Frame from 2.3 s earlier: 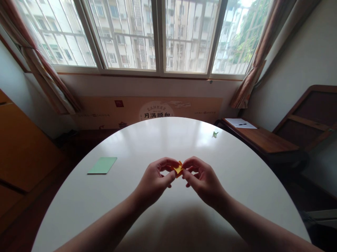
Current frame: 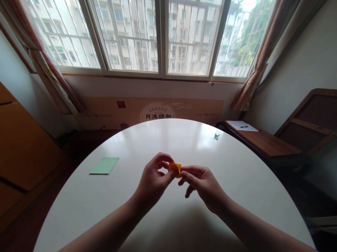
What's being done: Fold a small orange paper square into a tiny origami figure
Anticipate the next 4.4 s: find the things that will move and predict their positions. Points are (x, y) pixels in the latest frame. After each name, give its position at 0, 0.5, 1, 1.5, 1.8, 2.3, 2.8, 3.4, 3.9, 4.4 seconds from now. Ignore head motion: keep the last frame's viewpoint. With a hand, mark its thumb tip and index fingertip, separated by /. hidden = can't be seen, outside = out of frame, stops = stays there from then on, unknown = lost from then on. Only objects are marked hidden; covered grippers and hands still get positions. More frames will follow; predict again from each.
orange origami paper: (175, 169) (177, 169) (177, 169) (180, 168) (181, 168) (180, 169) (183, 169) (184, 173) (183, 170) (184, 170)
left hand: (180, 169)/(174, 166) (178, 165)/(177, 163) (178, 166)/(174, 166) (175, 164)/(178, 163) (178, 167)/(178, 167) (181, 167)/(178, 164) (182, 169)/(180, 169) (178, 175)/(183, 169) (175, 168)/(179, 169) (183, 169)/(181, 165)
right hand: (179, 175)/(174, 170) (179, 174)/(174, 172) (178, 175)/(171, 174) (180, 172)/(174, 169) (182, 170)/(176, 167) (181, 170)/(175, 168) (178, 176)/(178, 162) (182, 178)/(178, 158) (187, 177)/(180, 160) (185, 175)/(181, 168)

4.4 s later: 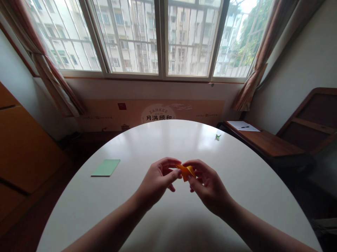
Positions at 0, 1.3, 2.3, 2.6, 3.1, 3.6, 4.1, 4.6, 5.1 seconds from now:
left hand: (185, 171)/(183, 167) (184, 170)/(181, 170) (181, 177)/(182, 173) (184, 177)/(182, 173) (182, 175)/(181, 166) (180, 174)/(182, 168) (179, 164)/(181, 166) (180, 166)/(182, 173) (180, 167)/(178, 168)
right hand: (187, 177)/(183, 169) (187, 178)/(182, 169) (184, 175)/(185, 175) (184, 174)/(186, 175) (183, 175)/(183, 161) (186, 177)/(186, 168) (184, 181)/(184, 173) (182, 183)/(182, 181) (179, 182)/(183, 174)

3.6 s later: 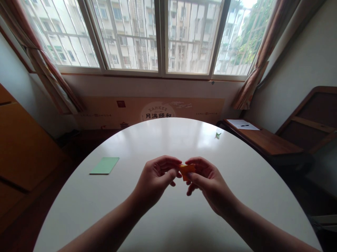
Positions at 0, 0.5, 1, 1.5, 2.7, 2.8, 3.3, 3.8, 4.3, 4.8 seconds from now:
orange origami paper: (187, 171) (184, 172) (182, 173) (183, 175) (184, 171) (184, 172) (184, 173) (186, 174) (182, 176) (181, 176)
left hand: (180, 172)/(182, 166) (179, 162)/(180, 164) (180, 165)/(182, 171) (180, 165)/(178, 166) (180, 169)/(182, 168) (181, 169)/(180, 166) (182, 171)/(182, 170) (186, 170)/(182, 164) (186, 171)/(185, 174) (184, 168)/(183, 173)
right hand: (186, 175)/(186, 166) (184, 179)/(184, 172) (182, 181)/(182, 179) (179, 181)/(183, 173) (188, 168)/(187, 167) (187, 168)/(186, 168) (187, 171)/(186, 170) (188, 171)/(189, 167) (184, 171)/(184, 169) (178, 177)/(176, 185)

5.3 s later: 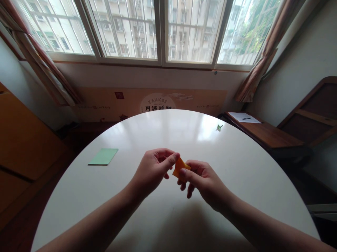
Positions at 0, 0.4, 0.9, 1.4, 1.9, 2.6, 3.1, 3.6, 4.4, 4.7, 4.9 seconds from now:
orange origami paper: (181, 169) (181, 168) (181, 169) (183, 165) (182, 167) (184, 171) (186, 166) (184, 185) (188, 187) (187, 181) (186, 181)
left hand: (183, 156)/(181, 162) (185, 164)/(183, 173) (181, 157)/(180, 167) (178, 150)/(176, 160) (183, 163)/(183, 168) (186, 167)/(185, 175) (186, 165)/(185, 171) (184, 180)/(180, 189) (172, 201)/(180, 208) (188, 211)/(192, 189) (194, 216)/(190, 187)
right hand: (178, 171)/(176, 178) (178, 172)/(177, 180) (179, 173)/(177, 179) (181, 170)/(181, 176) (184, 164)/(184, 168) (185, 169)/(187, 172) (187, 163)/(190, 167) (186, 170)/(185, 169) (190, 178)/(186, 172) (189, 176)/(187, 171) (189, 174)/(188, 172)

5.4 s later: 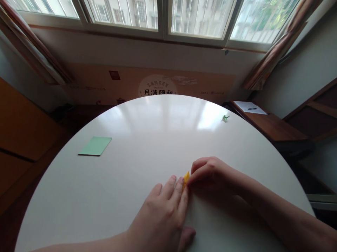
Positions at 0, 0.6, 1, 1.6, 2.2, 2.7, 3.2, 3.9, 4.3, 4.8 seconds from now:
left hand: (196, 228)/(188, 186) (196, 227)/(189, 189) (198, 229)/(188, 192) (195, 225)/(189, 191) (200, 233)/(189, 190) (200, 232)/(190, 191) (200, 232)/(191, 190) (200, 230)/(190, 192) (197, 229)/(190, 189) (189, 230)/(190, 192)
right hand: (191, 187)/(187, 187) (191, 185)/(187, 187) (189, 183)/(183, 188) (194, 172)/(190, 177) (195, 184)/(193, 191) (192, 176)/(192, 184) (193, 170)/(186, 174) (192, 172)/(186, 175) (195, 185)/(188, 187) (193, 186)/(191, 186)

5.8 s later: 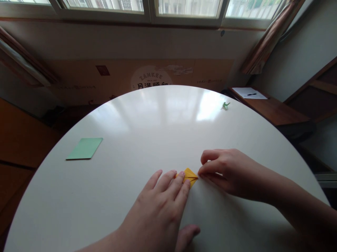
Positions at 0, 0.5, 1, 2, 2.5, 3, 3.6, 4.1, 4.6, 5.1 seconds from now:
orange origami paper: (189, 176) (187, 176) (188, 177) (189, 174) (188, 176) (186, 174) (190, 177) (186, 176) (184, 165) (195, 135)
left hand: (200, 227)/(193, 184) (188, 215)/(190, 192) (184, 214)/(186, 200) (193, 225)/(192, 185) (194, 221)/(193, 189) (194, 228)/(189, 196) (194, 214)/(185, 207) (172, 155)/(169, 157) (158, 135)/(159, 141) (161, 129)/(159, 130)
right hand: (204, 174)/(200, 181) (195, 180)/(191, 187) (197, 183)/(193, 188) (207, 172)/(199, 177) (196, 176)/(193, 179) (192, 178)/(198, 179) (196, 166)/(195, 166) (192, 180)/(181, 168) (189, 168)/(188, 165) (195, 130)/(196, 127)

